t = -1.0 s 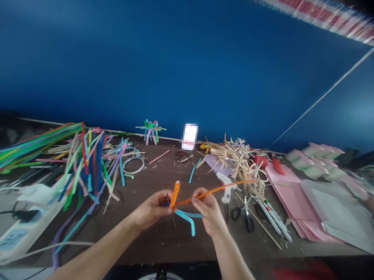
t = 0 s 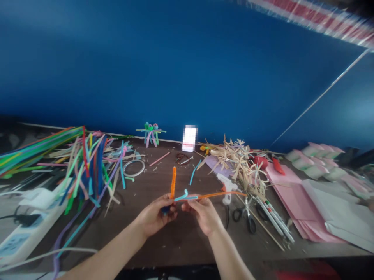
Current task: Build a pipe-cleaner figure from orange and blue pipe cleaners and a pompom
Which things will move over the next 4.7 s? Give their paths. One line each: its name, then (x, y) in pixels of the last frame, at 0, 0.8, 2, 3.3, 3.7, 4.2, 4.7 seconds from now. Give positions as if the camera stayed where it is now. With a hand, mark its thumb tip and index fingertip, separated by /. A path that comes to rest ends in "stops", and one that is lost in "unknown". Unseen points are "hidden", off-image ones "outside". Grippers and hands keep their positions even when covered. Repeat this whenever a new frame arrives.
orange and blue pipe-cleaner figure: (174, 198) (175, 197) (172, 199) (173, 200) (172, 201) (172, 204) (168, 210)
left hand: (174, 201)/(172, 198) (176, 201)/(174, 198) (175, 204)/(172, 201) (169, 211)/(169, 206) (172, 211)/(172, 204) (172, 216)/(172, 212) (170, 218)/(170, 215)
right hand: (189, 199)/(187, 199) (183, 202)/(183, 202) (181, 201)/(178, 205) (180, 210)/(173, 199) (176, 212)/(170, 207) (175, 217)/(167, 208) (174, 214)/(170, 211)

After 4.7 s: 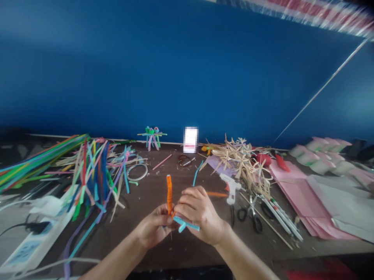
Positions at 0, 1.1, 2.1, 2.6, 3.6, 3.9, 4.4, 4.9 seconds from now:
orange and blue pipe-cleaner figure: (172, 212) (172, 201) (172, 201) (168, 194) (174, 201) stops
white hot glue gun: (231, 186) (231, 186) (231, 186) (231, 186) (231, 186) (231, 186) (231, 185) (213, 184)
left hand: (175, 220)/(174, 218) (175, 205)/(173, 201) (175, 205)/(174, 202) (168, 197)/(167, 195) (175, 204)/(175, 202) stops
right hand: (178, 217)/(174, 213) (182, 203)/(175, 205) (177, 207)/(176, 206) (192, 232)/(183, 231) (180, 231)/(176, 229) (173, 238)/(170, 232) (231, 190)/(236, 192) (218, 193)/(219, 188)

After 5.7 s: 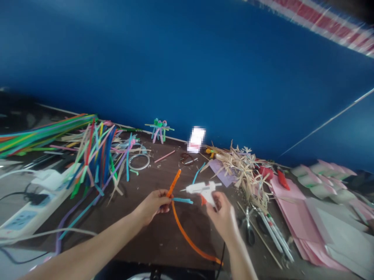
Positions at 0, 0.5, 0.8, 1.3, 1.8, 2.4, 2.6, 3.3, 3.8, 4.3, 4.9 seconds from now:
white hot glue gun: (204, 191) (230, 188) (232, 193) stops
left hand: (174, 200)/(172, 198) (173, 200)/(173, 197) (172, 199)/(172, 196) (177, 201)/(173, 199) (176, 202)/(175, 205) (173, 202)/(173, 205) (174, 201)/(173, 204) (175, 204)/(173, 206) (175, 203)/(173, 206) (176, 205)/(174, 207) (174, 204)/(175, 208)
right hand: (211, 203)/(212, 197) (224, 194)/(226, 189) (193, 200)/(190, 202) (178, 202)/(175, 201) (178, 201)/(174, 203) (177, 201)/(175, 208) (178, 202)/(172, 204) (177, 203)/(172, 207) (178, 203)/(172, 203) (176, 207)/(173, 204) (179, 200)/(174, 201)

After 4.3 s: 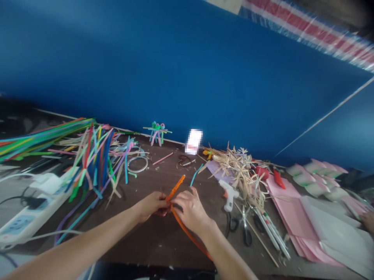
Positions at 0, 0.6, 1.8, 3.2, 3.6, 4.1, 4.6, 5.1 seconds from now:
orange and blue pipe-cleaner figure: (170, 200) (175, 198) (159, 177) (177, 209) (176, 207) (175, 205) (173, 206) (171, 199)
left hand: (174, 205)/(172, 208) (172, 205)/(173, 209) (159, 182)/(158, 184) (177, 216)/(178, 219) (178, 212)/(179, 212) (176, 210)/(175, 211) (175, 214)/(175, 213) (177, 202)/(176, 201)
right hand: (174, 208)/(171, 205) (177, 201)/(173, 202) (209, 222)/(206, 221) (183, 222)/(177, 216) (180, 217)/(176, 213) (180, 214)/(176, 217) (178, 214)/(176, 217) (180, 200)/(178, 204)

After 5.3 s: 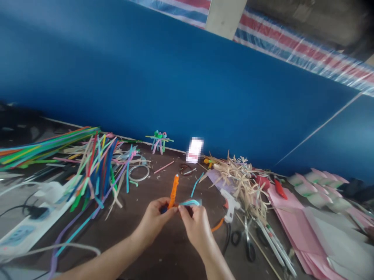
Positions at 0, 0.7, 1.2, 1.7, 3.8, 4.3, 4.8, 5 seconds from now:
orange and blue pipe-cleaner figure: (173, 205) (174, 203) (175, 204) (176, 205) (173, 216) (172, 219) stops
left hand: (178, 207)/(178, 208) (177, 206)/(178, 208) (176, 207)/(177, 206) (177, 209)/(177, 211) (176, 219)/(173, 225) (174, 222)/(171, 227) (173, 225)/(171, 229) (173, 223)/(170, 225)
right hand: (181, 206)/(178, 214) (178, 211)/(176, 212) (178, 209)/(177, 211) (179, 211)/(178, 215) (181, 221)/(176, 224) (180, 224)/(175, 228) stops

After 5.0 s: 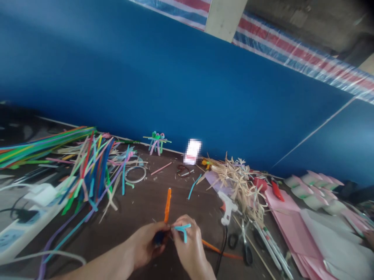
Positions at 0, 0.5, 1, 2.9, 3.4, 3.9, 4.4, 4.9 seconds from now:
orange and blue pipe-cleaner figure: (168, 222) (170, 218) (171, 218) (157, 194) (173, 212) stops
left hand: (169, 226)/(166, 228) (175, 221)/(173, 223) (175, 220)/(173, 221) (159, 195)/(158, 197) (176, 213)/(173, 218) (174, 217)/(173, 221) (174, 219)/(172, 222) (176, 220)/(175, 223)
right hand: (176, 228)/(172, 231) (179, 222)/(175, 223) (178, 222)/(177, 227) (216, 223)/(212, 221) (184, 224)/(175, 216) (180, 217)/(177, 221) (180, 216)/(179, 215) (181, 220)/(175, 221)

